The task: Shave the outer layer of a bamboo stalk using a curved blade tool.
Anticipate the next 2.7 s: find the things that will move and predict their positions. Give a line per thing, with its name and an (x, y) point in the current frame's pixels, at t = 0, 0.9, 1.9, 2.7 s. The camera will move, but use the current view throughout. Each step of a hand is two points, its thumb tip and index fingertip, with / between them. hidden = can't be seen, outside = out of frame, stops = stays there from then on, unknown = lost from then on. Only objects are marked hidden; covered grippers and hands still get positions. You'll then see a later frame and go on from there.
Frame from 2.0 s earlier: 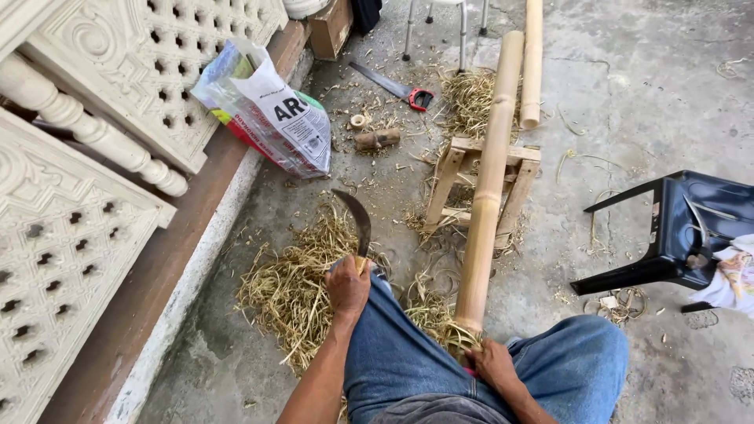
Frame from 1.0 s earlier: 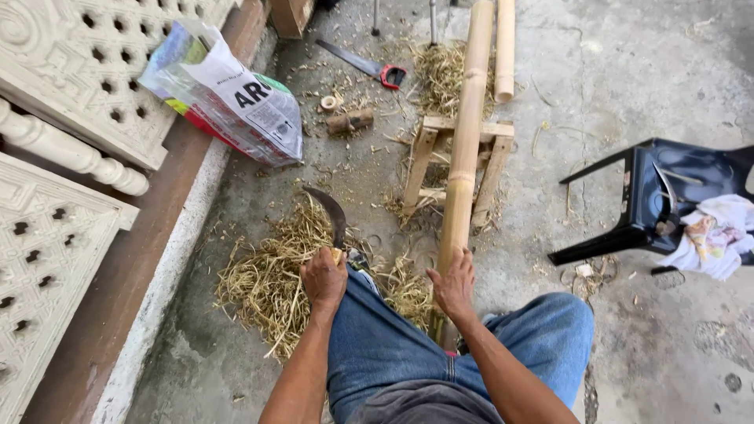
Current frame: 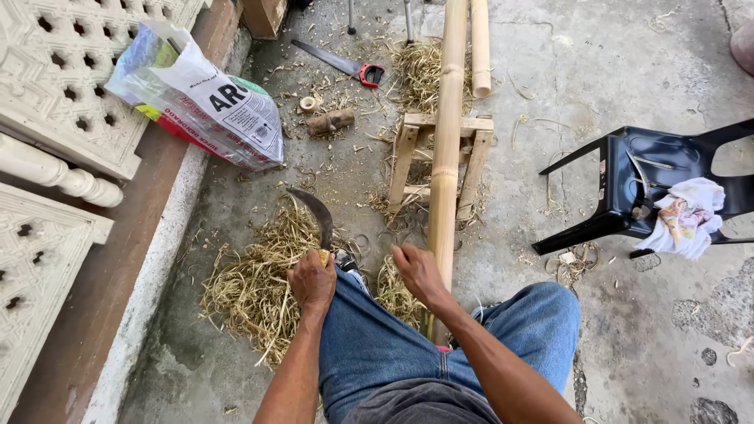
right hand: (396, 248)/(403, 266) (418, 300)/(447, 287) (407, 307)/(412, 309) (403, 297)/(398, 308)

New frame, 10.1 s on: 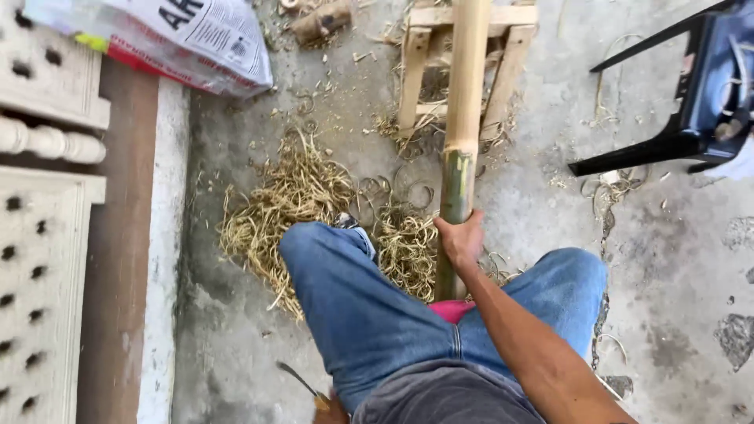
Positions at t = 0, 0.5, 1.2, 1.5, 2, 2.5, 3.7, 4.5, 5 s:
curved sickle with wooden handle: (313, 392) (335, 187) (434, 174) (437, 170) (439, 168) (439, 174) (435, 210) (442, 184) (448, 158)
long partly shaved bamboo stalk: (461, 144) (461, 151) (482, 132) stops
left hand: (325, 396)/(324, 410) (353, 221)/(342, 216) (422, 199)/(426, 213) (433, 193)/(434, 205) (435, 185)/(427, 199) (437, 193)/(429, 206) (428, 222)/(421, 236) (439, 206)/(430, 223) (445, 173)/(430, 188)
right hand: (436, 215)/(471, 210) (439, 221)/(478, 216) (514, 138)/(509, 137) (487, 136)/(486, 140) (488, 137)/(491, 143) (482, 142)/(485, 147) (479, 188)/(488, 192) (483, 165)/(485, 168) (483, 144)/(487, 140)

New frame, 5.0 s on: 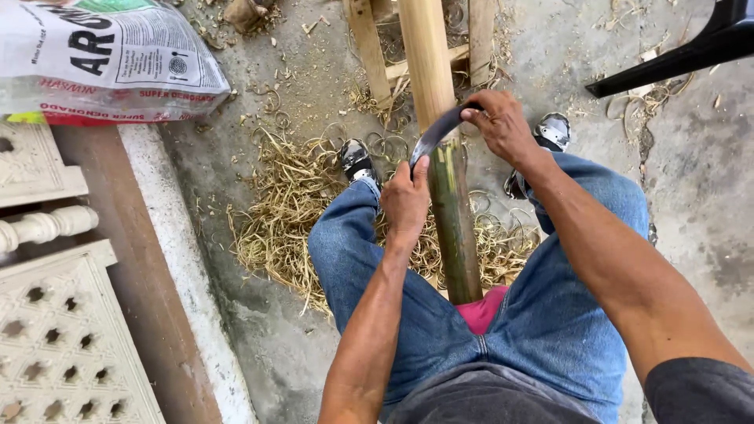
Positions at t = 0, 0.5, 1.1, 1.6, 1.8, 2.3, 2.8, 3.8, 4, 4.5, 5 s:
curved sickle with wooden handle: (425, 141) (440, 204) (351, 171) (366, 181) (366, 158) (415, 159) (416, 167) (419, 165) (419, 205) (421, 156) (422, 201)
long partly shaved bamboo stalk: (443, 147) (443, 147) (443, 147) (446, 141) (443, 126) (447, 132) stops
left hand: (425, 162)/(414, 180) (434, 221)/(421, 237) (365, 194)/(374, 203) (375, 203)/(383, 215) (375, 188)/(385, 202) (419, 197)/(423, 212) (421, 198)/(417, 202) (423, 198)/(421, 205) (420, 229)/(420, 237) (423, 187)/(420, 199) (426, 235)/(427, 229)
right hand: (464, 114)/(468, 106) (482, 186)/(497, 183) (448, 179)/(486, 158) (440, 224)/(456, 203) (435, 210)/(461, 188) (380, 166)/(399, 165) (391, 153)/(410, 166) (393, 147)/(414, 164) (399, 189)/(418, 201) (393, 142)/(417, 158) (403, 186)/(421, 196)

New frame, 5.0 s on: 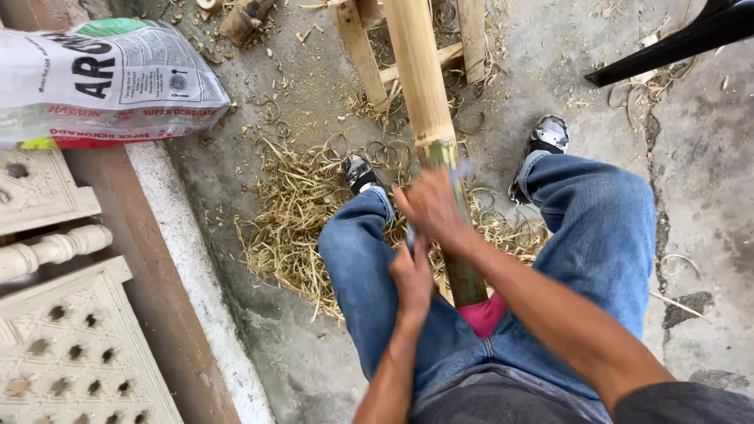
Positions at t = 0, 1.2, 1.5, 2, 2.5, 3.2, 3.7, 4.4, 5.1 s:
curved sickle with wooden handle: (417, 210) (417, 209) (413, 166) (412, 182) (416, 172) (412, 180) (429, 187) (306, 182) (299, 154)
left hand: (423, 243)/(424, 236) (420, 239)/(420, 243) (416, 195)/(414, 204) (416, 228)/(417, 232) (421, 198)/(420, 205) (416, 208)/(416, 215) (430, 221)/(429, 227) (342, 226)/(331, 222) (314, 198)/(310, 210)
right hand: (396, 197)/(415, 205) (394, 196)/(415, 207) (384, 150)/(407, 165) (378, 185)/(400, 196) (389, 152)/(409, 165) (385, 164)/(409, 179) (415, 166)/(426, 169) (558, 158)/(568, 149) (600, 150)/(632, 134)

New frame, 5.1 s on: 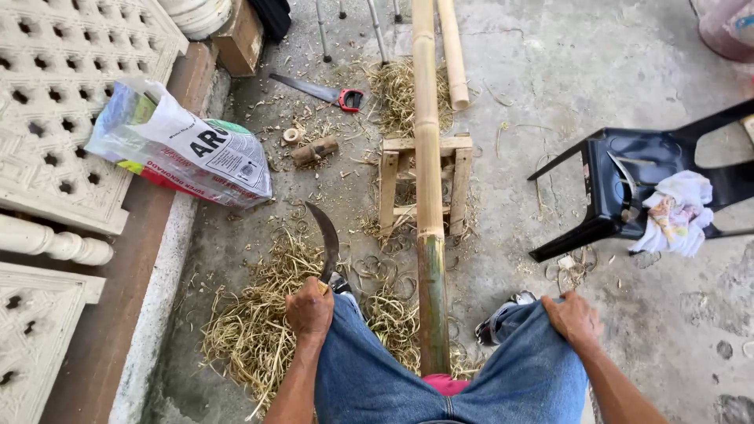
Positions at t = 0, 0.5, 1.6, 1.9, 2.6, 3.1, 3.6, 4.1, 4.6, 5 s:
right hand: (544, 300)/(564, 297) (543, 303)/(552, 302) (539, 296)/(546, 294) stops

